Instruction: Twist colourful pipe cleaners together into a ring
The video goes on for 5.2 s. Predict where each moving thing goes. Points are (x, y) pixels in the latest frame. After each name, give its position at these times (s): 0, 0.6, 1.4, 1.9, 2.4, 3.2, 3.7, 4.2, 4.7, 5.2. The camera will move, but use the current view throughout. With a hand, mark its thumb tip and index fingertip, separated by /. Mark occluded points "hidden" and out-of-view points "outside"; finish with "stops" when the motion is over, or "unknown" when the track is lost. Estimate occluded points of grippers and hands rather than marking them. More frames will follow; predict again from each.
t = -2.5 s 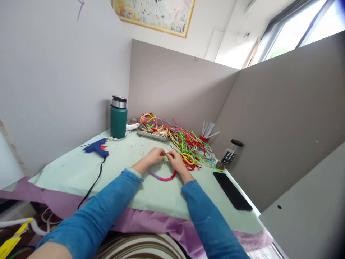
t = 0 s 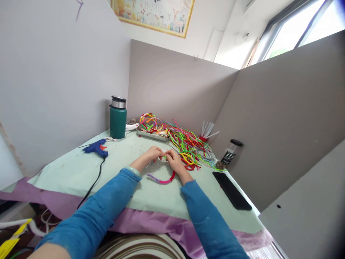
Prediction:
left hand: (167, 154)/(163, 157) (166, 153)/(165, 154) (166, 154)/(168, 153) (166, 153)/(168, 152) (166, 154)/(168, 152) (166, 154)/(164, 158) stops

